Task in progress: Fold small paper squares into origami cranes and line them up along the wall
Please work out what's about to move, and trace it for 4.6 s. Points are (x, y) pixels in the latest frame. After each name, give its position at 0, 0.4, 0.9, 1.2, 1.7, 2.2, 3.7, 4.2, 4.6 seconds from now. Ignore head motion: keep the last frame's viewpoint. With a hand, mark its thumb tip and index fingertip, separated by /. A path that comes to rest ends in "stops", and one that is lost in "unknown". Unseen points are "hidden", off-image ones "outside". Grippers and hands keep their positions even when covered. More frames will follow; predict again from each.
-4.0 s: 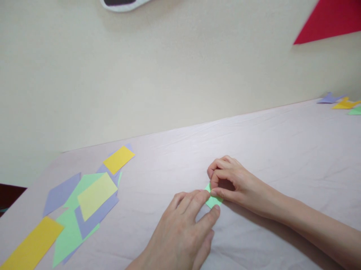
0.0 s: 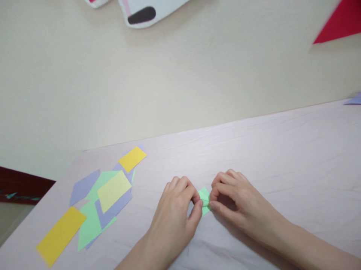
small green folded origami paper: (204, 201) (204, 201) (204, 200) (203, 200) (204, 200) (204, 198) (202, 201) (206, 201) (213, 210)
left hand: (198, 201)/(199, 208) (196, 199)/(198, 207) (195, 198)/(197, 206) (195, 198)/(197, 206) (195, 199)/(197, 207) (195, 200)/(197, 207) (191, 204)/(200, 201) (200, 206)/(209, 192) (205, 208)/(208, 212)
right hand: (213, 200)/(215, 207) (212, 198)/(214, 205) (213, 199)/(207, 208) (218, 209)/(212, 214) (226, 212)/(216, 216) (219, 214)/(207, 213) (219, 211)/(215, 213) (227, 199)/(219, 204) (220, 208)/(217, 210)

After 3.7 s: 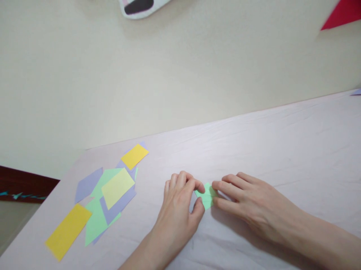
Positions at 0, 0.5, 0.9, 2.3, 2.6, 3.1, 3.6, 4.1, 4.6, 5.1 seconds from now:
small green folded origami paper: (206, 196) (210, 195) (218, 204) (212, 201) stops
left hand: (195, 199)/(204, 196) (204, 200)/(213, 187) (210, 202)/(213, 206) (207, 219)/(215, 221) (210, 220)/(220, 215) (215, 226)/(221, 215) stops
right hand: (224, 205)/(219, 207) (231, 193)/(223, 198) (225, 202)/(222, 204) (219, 194)/(221, 202) (219, 194)/(222, 202) (219, 194)/(223, 202) (220, 193)/(222, 201) (217, 194)/(222, 201) (218, 193)/(221, 201) (220, 191)/(218, 195)

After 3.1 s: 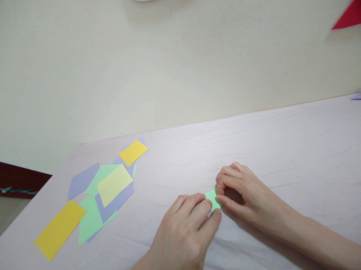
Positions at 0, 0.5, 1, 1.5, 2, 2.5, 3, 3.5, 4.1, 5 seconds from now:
small green folded origami paper: (213, 201) (213, 200) (212, 200) (212, 199) (214, 199) (215, 199) (215, 200) (216, 199) (214, 201) (215, 212)
left hand: (217, 226)/(222, 215) (216, 227)/(222, 215) (218, 229)/(220, 215) (217, 226)/(220, 213) (218, 228)/(219, 214) (213, 225)/(220, 213) (214, 229)/(217, 222) (200, 222)/(219, 215) (206, 217)/(223, 199) (216, 219)/(218, 208)
right hand: (220, 193)/(224, 201) (220, 193)/(224, 201) (218, 193)/(223, 200) (219, 193)/(222, 200) (221, 191)/(219, 195) (225, 201)/(218, 195) (237, 194)/(220, 191) (221, 206)/(214, 193) (226, 196)/(217, 184) (217, 220)/(218, 213)

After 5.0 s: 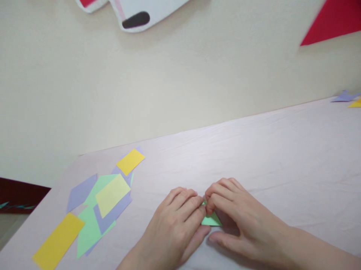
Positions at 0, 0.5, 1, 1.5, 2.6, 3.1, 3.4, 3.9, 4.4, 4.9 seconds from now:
small green folded origami paper: (209, 217) (209, 210) (209, 209) (209, 208) (209, 209) (211, 208) (211, 209) (212, 209) (209, 210) (210, 211)
left hand: (210, 224)/(213, 213) (210, 219)/(210, 226) (203, 210)/(206, 217) (201, 210)/(205, 216) (202, 213)/(209, 212) (203, 216)/(211, 213) (203, 216)/(211, 212) (200, 219)/(210, 211) (203, 215)/(210, 210) (197, 220)/(211, 205)
right hand: (211, 225)/(212, 218) (217, 210)/(216, 218) (219, 204)/(221, 213) (219, 203)/(221, 211) (222, 204)/(215, 208) (218, 208)/(217, 209) (217, 208)/(216, 208) (232, 205)/(216, 207) (223, 208)/(215, 208) (227, 208)/(217, 209)

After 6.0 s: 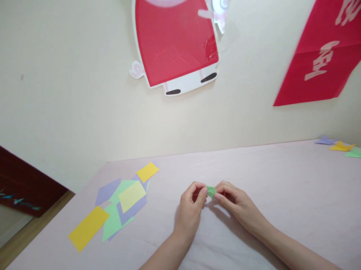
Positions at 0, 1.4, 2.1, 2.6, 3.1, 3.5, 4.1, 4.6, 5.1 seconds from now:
small green folded origami paper: (210, 191) (211, 197) (218, 196) (214, 206) (212, 208) (213, 207) (215, 206) (211, 206) (209, 204)
left hand: (206, 188)/(208, 192) (211, 201)/(211, 193) (217, 199)/(214, 206) (206, 203)/(206, 204) (203, 217)/(218, 207) (209, 210)/(215, 207) (209, 200)/(212, 205) (208, 195)/(211, 204) (210, 200)/(213, 199)
right hand: (214, 193)/(217, 202) (213, 200)/(216, 209) (217, 196)/(219, 201) (218, 200)/(220, 206) (222, 205)/(216, 208) (220, 203)/(219, 208) (218, 197)/(217, 202) (213, 198)/(214, 200) (213, 198)/(213, 199)

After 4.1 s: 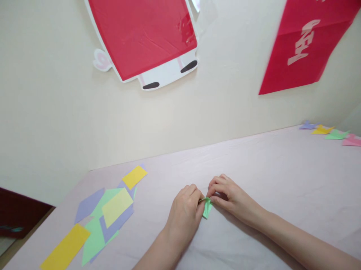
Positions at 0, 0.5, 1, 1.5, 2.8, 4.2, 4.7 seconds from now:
small green folded origami paper: (206, 207) (203, 207) (201, 206) (203, 207) (205, 206) (203, 196) (204, 197)
left hand: (200, 200)/(204, 206) (199, 196)/(202, 205) (200, 202)/(203, 201) (202, 194)/(203, 197) (203, 195)/(203, 204) (211, 196)/(210, 190) (215, 199)/(216, 196)
right hand: (209, 197)/(208, 203) (204, 198)/(206, 200) (205, 198)/(205, 199) (204, 197)/(205, 198) (201, 192)/(202, 196) (205, 192)/(201, 191) (204, 191)/(200, 195)

